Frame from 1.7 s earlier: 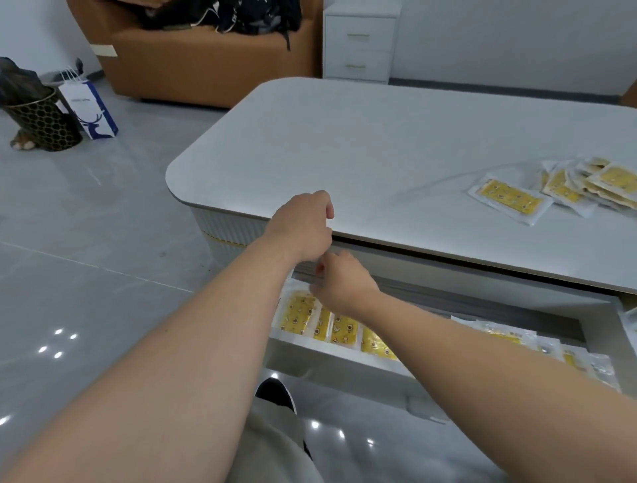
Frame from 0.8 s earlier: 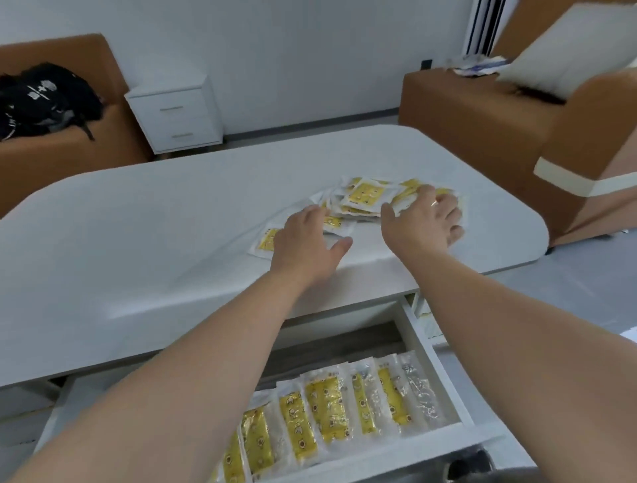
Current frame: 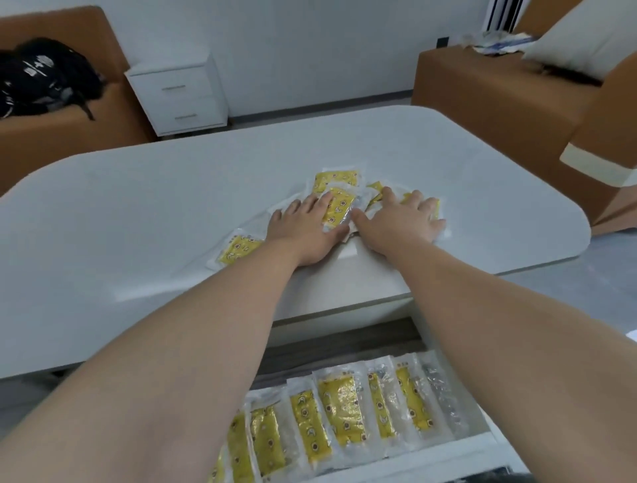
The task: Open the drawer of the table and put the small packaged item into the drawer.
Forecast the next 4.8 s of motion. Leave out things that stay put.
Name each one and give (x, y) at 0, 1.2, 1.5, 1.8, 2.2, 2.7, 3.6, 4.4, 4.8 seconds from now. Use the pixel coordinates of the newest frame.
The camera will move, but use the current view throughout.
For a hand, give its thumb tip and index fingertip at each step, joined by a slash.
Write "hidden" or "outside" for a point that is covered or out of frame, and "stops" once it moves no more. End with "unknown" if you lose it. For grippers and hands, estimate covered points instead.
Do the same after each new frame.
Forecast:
yellow sachet in clear wrapper: (240, 250) (83, 332) (84, 333) (120, 366) (97, 389) outside outside outside outside
yellow sachet in clear wrapper: (338, 207) (225, 248) (233, 274) (229, 332) (215, 335) (170, 397) (160, 457) outside outside
pile of yellow sachets: (366, 199) (235, 248) stops
left hand: (347, 224)/(329, 190) (179, 332)/(153, 311) (165, 330)/(150, 313) (152, 322)/(127, 313) (163, 338)/(106, 330) (106, 395)/(76, 398) outside/(121, 416) (48, 470)/(97, 412) (78, 405)/(98, 374)
right hand: (354, 209)/(390, 189) (215, 306)/(229, 259) (206, 328)/(226, 291) (222, 312)/(234, 300) (204, 332)/(226, 296) (148, 404)/(186, 369) (148, 463)/(180, 406) outside/(155, 424) outside/(153, 417)

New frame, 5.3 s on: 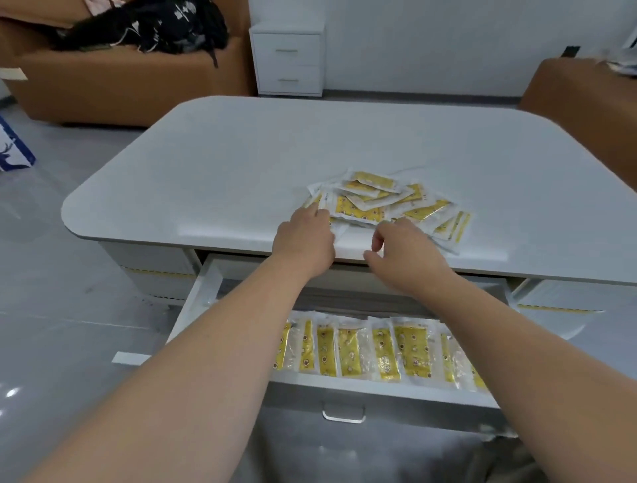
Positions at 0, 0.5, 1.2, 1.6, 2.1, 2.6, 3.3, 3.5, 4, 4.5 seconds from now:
yellow sachet in clear wrapper: (317, 207) (324, 228) (332, 253) (334, 269) (350, 257) (320, 286) (308, 318) (304, 339) (304, 345) (300, 343)
yellow sachet in clear wrapper: (426, 212) (430, 217) (410, 232) (411, 240) (413, 244) (383, 228) (361, 296) (360, 311) (358, 329) (337, 341)
left hand: (329, 233)/(323, 218) (327, 243)/(318, 235) (337, 255)/(312, 228) (328, 254)/(318, 237) (342, 245)/(331, 245) (323, 280)/(316, 262) (308, 311)/(305, 298) (312, 322)/(312, 305) (313, 331)/(311, 311) (304, 308)/(313, 293)
right hand: (369, 250)/(376, 249) (394, 245)/(411, 230) (411, 240)/(415, 243) (413, 242)/(439, 223) (411, 245)/(439, 225) (381, 234)/(387, 212) (359, 301)/(357, 259) (357, 307)/(362, 294) (363, 320)/(362, 306) (341, 334)/(338, 318)

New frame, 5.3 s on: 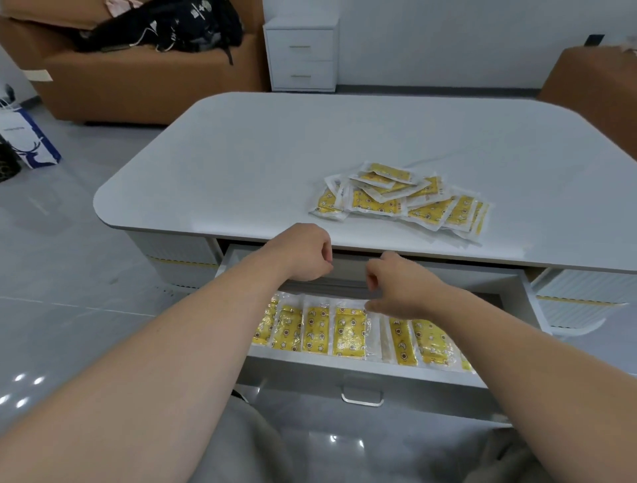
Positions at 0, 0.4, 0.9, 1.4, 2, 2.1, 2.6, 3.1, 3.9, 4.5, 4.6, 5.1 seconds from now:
yellow sachet in clear wrapper: (327, 201) (327, 203) (326, 206) (341, 226) (351, 235) (351, 235) (353, 233) (378, 249) (385, 340) (381, 340) (349, 331) (349, 331)
yellow sachet in clear wrapper: (432, 211) (435, 207) (434, 215) (428, 223) (429, 230) (429, 230) (448, 223) (459, 207) (442, 292) (440, 316) (440, 322) (416, 336)
left hand: (329, 264)/(330, 263) (358, 221)/(341, 205) (360, 229)/(334, 229) (348, 221)/(344, 219) (362, 239)/(338, 224) (363, 240)/(336, 220) (368, 241)/(334, 208) (383, 231)/(378, 228) (398, 333)/(396, 315) (395, 334)/(389, 298) (384, 319)/(381, 290) (362, 296)/(360, 281)
right hand: (366, 303)/(372, 288) (424, 242)/(426, 216) (428, 242)/(424, 237) (423, 238)/(426, 236) (432, 231)/(451, 211) (431, 230)/(453, 209) (450, 242)/(467, 210) (468, 212)/(472, 195) (442, 285)/(443, 258) (433, 295)/(434, 289) (431, 301)/(434, 294) (410, 320)/(408, 308)

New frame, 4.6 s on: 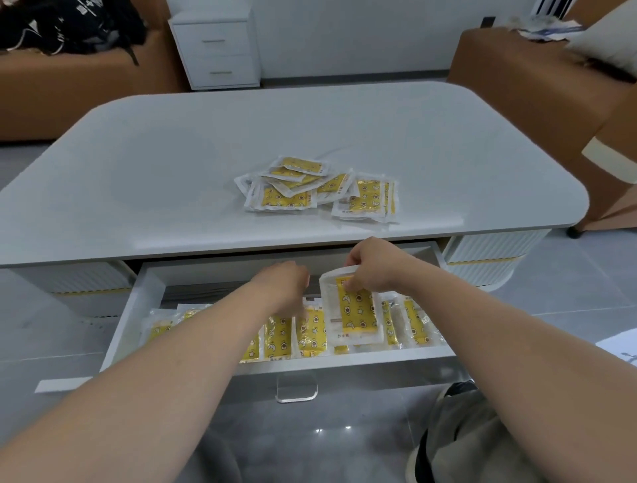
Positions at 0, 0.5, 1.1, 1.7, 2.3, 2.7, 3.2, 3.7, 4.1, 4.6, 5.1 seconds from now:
yellow sachet in clear wrapper: (355, 306) (338, 324) stops
yellow sachet in clear wrapper: (286, 198) (286, 198) (286, 198) (284, 198) (287, 222) (289, 220) (296, 195) (302, 206) (326, 218) (329, 244) (326, 250)
yellow sachet in clear wrapper: (366, 196) (366, 196) (366, 196) (361, 189) (364, 193) (368, 185) (370, 173) (386, 187) (393, 212) (392, 285) (371, 324)
left hand: (308, 312)/(304, 284) (281, 294)/(279, 279) (309, 243)/(302, 244) (297, 215)/(282, 204) (285, 216)/(272, 215) (291, 218)/(268, 205) (303, 193)/(285, 197) (317, 184)/(286, 185) (324, 204)/(317, 201) (328, 229)/(322, 216) (322, 229)/(316, 226)
right hand: (344, 288)/(348, 280) (332, 309)/(330, 297) (331, 304)/(322, 279) (352, 195)/(376, 186) (375, 214)/(382, 193) (383, 211)/(385, 188) (381, 191)/(380, 182) (393, 193)/(400, 177) (384, 210)/(387, 201) (381, 272)/(383, 257) (366, 316)/(360, 294)

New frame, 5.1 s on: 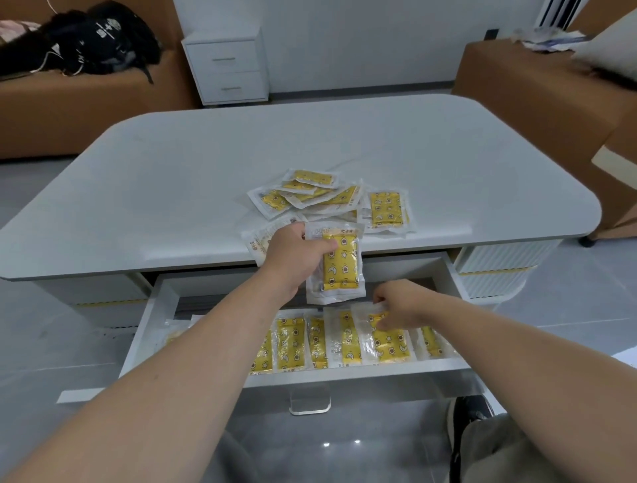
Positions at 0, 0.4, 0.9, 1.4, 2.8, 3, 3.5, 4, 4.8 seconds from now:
yellow sachet in clear wrapper: (339, 262) (343, 265) (394, 310) (420, 335) stops
yellow sachet in clear wrapper: (264, 239) (264, 239) (264, 239) (274, 242) (440, 310) (448, 330) (441, 334) (452, 333) (452, 333)
yellow sachet in clear wrapper: (339, 197) (339, 197) (339, 197) (339, 197) (339, 197) (339, 197) (339, 197) (339, 197) (334, 224)
yellow sachet in clear wrapper: (385, 208) (385, 208) (385, 208) (385, 208) (385, 208) (385, 208) (385, 208) (385, 208) (393, 219)
left hand: (336, 241)/(330, 238) (337, 247)/(328, 247) (375, 288)/(372, 278) (316, 238)/(315, 226) (369, 266)/(366, 265) (364, 266)/(362, 265) (359, 262)/(358, 258) (337, 236)/(331, 216) (346, 234)/(327, 240)
right hand: (379, 327)/(373, 305) (378, 314)/(371, 277) (395, 309)/(392, 295) (418, 340)/(414, 303) (432, 303)/(421, 279) (444, 323)/(428, 302) (454, 331)/(435, 299) (407, 248)/(406, 246) (391, 233)/(413, 211)

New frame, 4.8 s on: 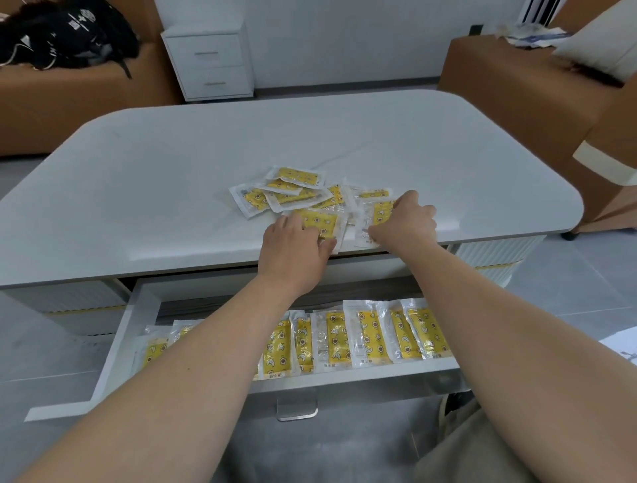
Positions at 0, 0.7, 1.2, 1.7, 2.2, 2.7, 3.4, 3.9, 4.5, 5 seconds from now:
yellow sachet in clear wrapper: (318, 224) (316, 239) (313, 234) (334, 255) (351, 309) (370, 294) (378, 314) (391, 331) stops
yellow sachet in clear wrapper: (379, 218) (399, 213) (409, 230) (408, 255) (416, 317) (413, 329) (424, 326) stops
yellow sachet in clear wrapper: (372, 196) (372, 196) (372, 196) (372, 196) (372, 196) (372, 196) (372, 196) (372, 196) (372, 196) (385, 215)
left hand: (331, 234)/(312, 240) (325, 246)/(286, 206) (312, 252)/(297, 218) (323, 232)/(316, 228) (353, 296)/(343, 271) (371, 280)/(361, 260) (375, 295)/(362, 270) (354, 267)/(350, 257) (339, 236)/(336, 222) (337, 235)/(320, 223)
right hand: (377, 232)/(399, 209) (394, 216)/(400, 203) (406, 227)/(423, 191) (399, 246)/(405, 233) (410, 309)/(405, 293) (406, 329)/(395, 303) (376, 301)/(372, 273) (393, 320)/(391, 307) (393, 253)/(389, 255) (389, 219)/(394, 222)

